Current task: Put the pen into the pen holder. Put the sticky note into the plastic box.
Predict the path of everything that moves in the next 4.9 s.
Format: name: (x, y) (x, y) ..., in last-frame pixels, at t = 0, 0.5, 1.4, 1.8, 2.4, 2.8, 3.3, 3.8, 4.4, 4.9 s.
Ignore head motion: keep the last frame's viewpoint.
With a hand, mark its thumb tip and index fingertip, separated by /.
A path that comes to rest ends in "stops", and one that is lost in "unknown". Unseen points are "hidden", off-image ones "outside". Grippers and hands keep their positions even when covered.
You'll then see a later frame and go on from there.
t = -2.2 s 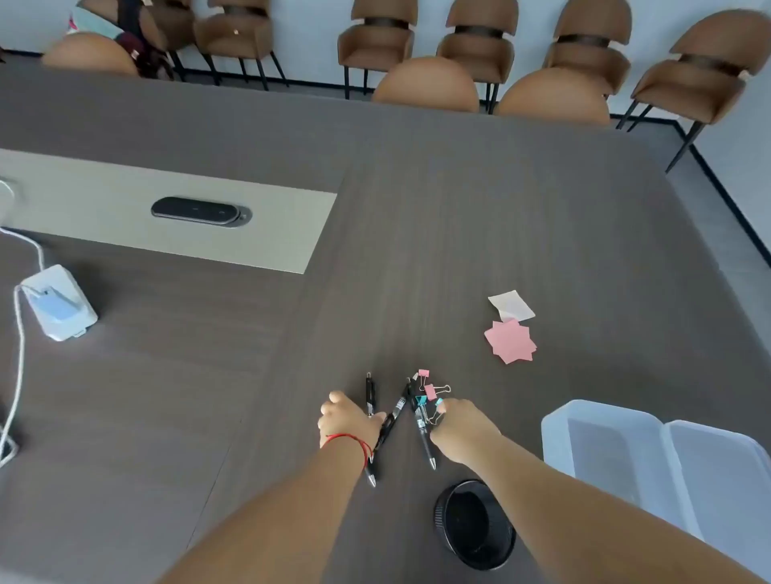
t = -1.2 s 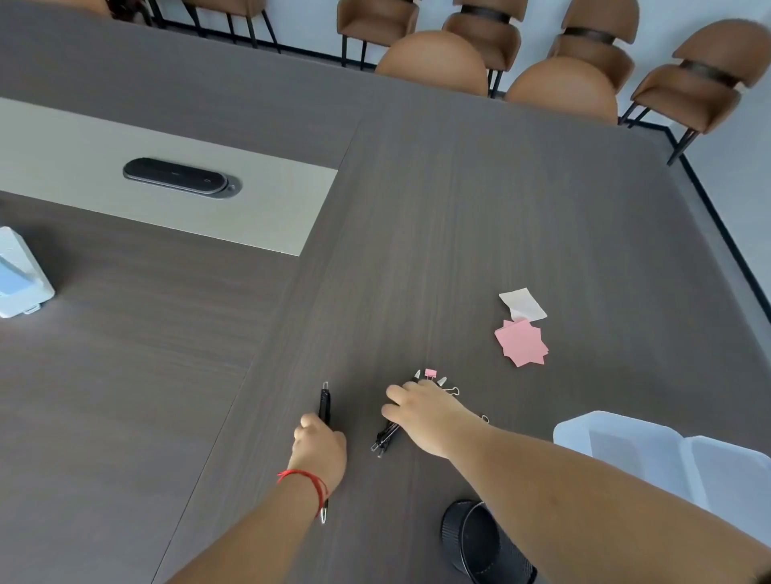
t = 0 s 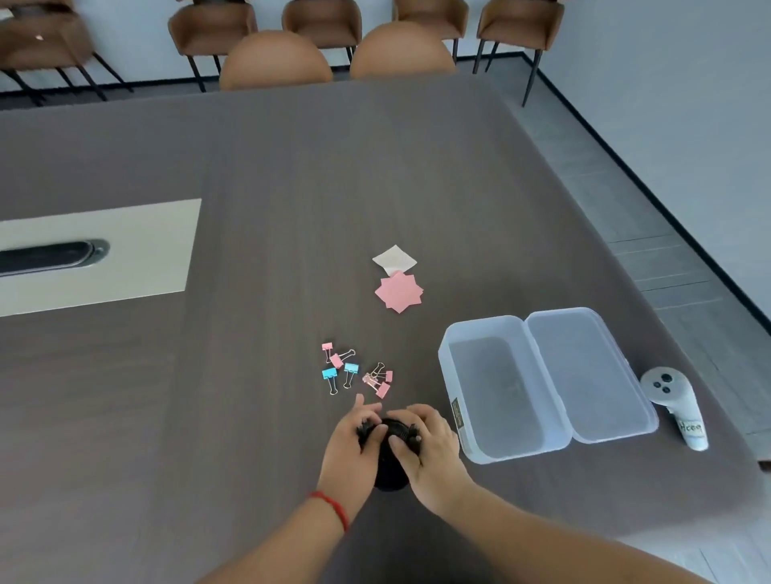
pair of black pens: (383, 438) (394, 460) stops
pale sticky note: (394, 260) (394, 260) (394, 260) (394, 260) (399, 236) (375, 281) (389, 289) (391, 289) (403, 298) (404, 281)
left hand: (379, 430)/(388, 429) (366, 409)/(365, 383) (389, 296)/(379, 288) (383, 294)/(382, 293) (364, 300)/(366, 295) (375, 282)/(377, 280) (384, 295)/(388, 294) (392, 299)/(383, 286) (408, 305)/(404, 300) (414, 287)/(412, 285)
right hand: (394, 436)/(386, 415) (412, 420)/(416, 387) (430, 287)/(428, 279) (410, 290)/(416, 291) (402, 240)/(406, 243) (385, 280)/(388, 276) (406, 288)/(408, 289) (396, 275)/(400, 284) (408, 305)/(401, 297) (419, 277)/(419, 281)

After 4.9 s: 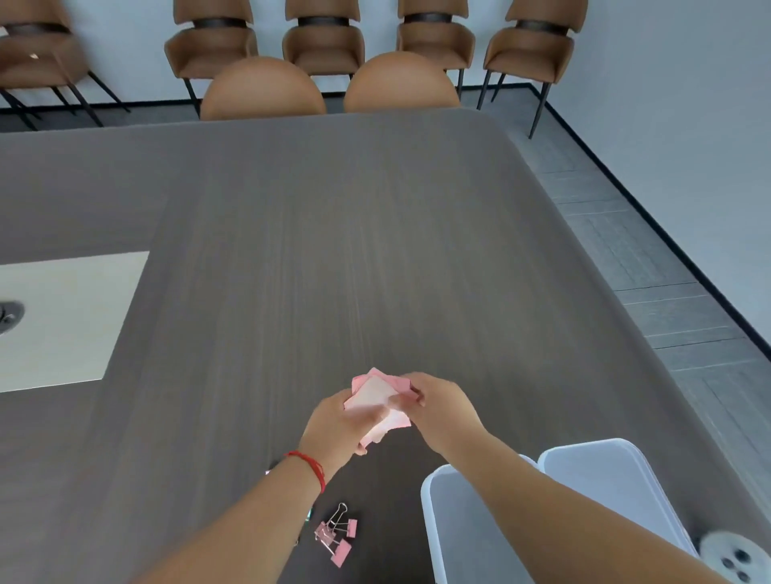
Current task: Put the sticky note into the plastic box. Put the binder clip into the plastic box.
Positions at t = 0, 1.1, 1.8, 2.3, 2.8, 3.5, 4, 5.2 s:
pink sticky notes: (383, 402) (461, 516) (469, 517) stops
pale sticky note: (375, 403) (455, 512) (463, 519) stops
bunch of pink binder clips: (336, 536) (336, 536) (336, 536) (333, 504) (397, 519) outside outside outside
pink and blue binder clip pair: hidden (292, 532) (268, 516) (264, 509) (250, 516) hidden hidden (471, 559)
pink binder clip: hidden (282, 500) (282, 500) (282, 500) (282, 500) (282, 500) hidden (417, 500)
blue binder clip: (300, 513) (300, 513) (300, 513) (300, 513) (300, 513) (300, 513) (300, 513) (496, 477)
left hand: (389, 410)/(386, 404) (425, 508)/(437, 504) (290, 552)/(280, 472) (273, 520)/(267, 494) (256, 506)/(252, 510) (487, 557)/(477, 533) (321, 481)/(317, 441) (434, 523)/(422, 496)
right hand: (396, 395)/(395, 403) (479, 516)/(478, 500) (358, 532)/(347, 494) (324, 522)/(325, 498) (385, 484)/(385, 489) outside/(500, 565) (462, 538)/(466, 501) (479, 490)/(487, 477)

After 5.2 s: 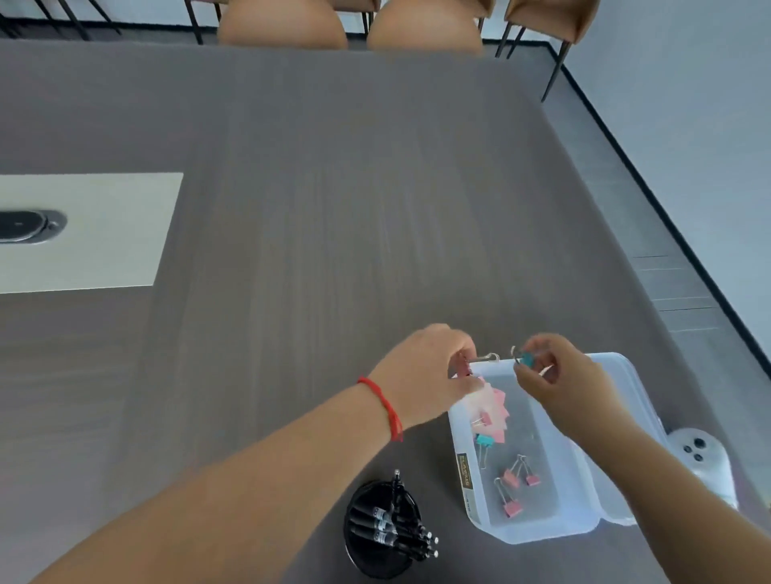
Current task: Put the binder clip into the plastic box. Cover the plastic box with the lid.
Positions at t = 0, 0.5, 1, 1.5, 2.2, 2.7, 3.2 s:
pink binder clip: (470, 362) (490, 402) (506, 431) (506, 431) hidden hidden hidden
blue binder clip: (525, 359) (517, 457) (517, 457) (517, 457) hidden hidden hidden
translucent hinged box lid: (620, 427) (620, 427) (601, 431) (627, 428) (519, 444) (509, 443) (542, 446)
left hand: (483, 379)/(471, 363) (510, 456)/(503, 418) (517, 405)/(494, 357) (474, 362)/(463, 375) (481, 379)/(472, 386) (465, 396)/(460, 389) (478, 404)/(456, 398)
right hand: (513, 365)/(521, 355) (535, 467)/(530, 444) (649, 479)/(699, 472) (733, 467)/(712, 466) (534, 513)/(526, 462) (515, 526)/(509, 477) (557, 484)/(542, 423)

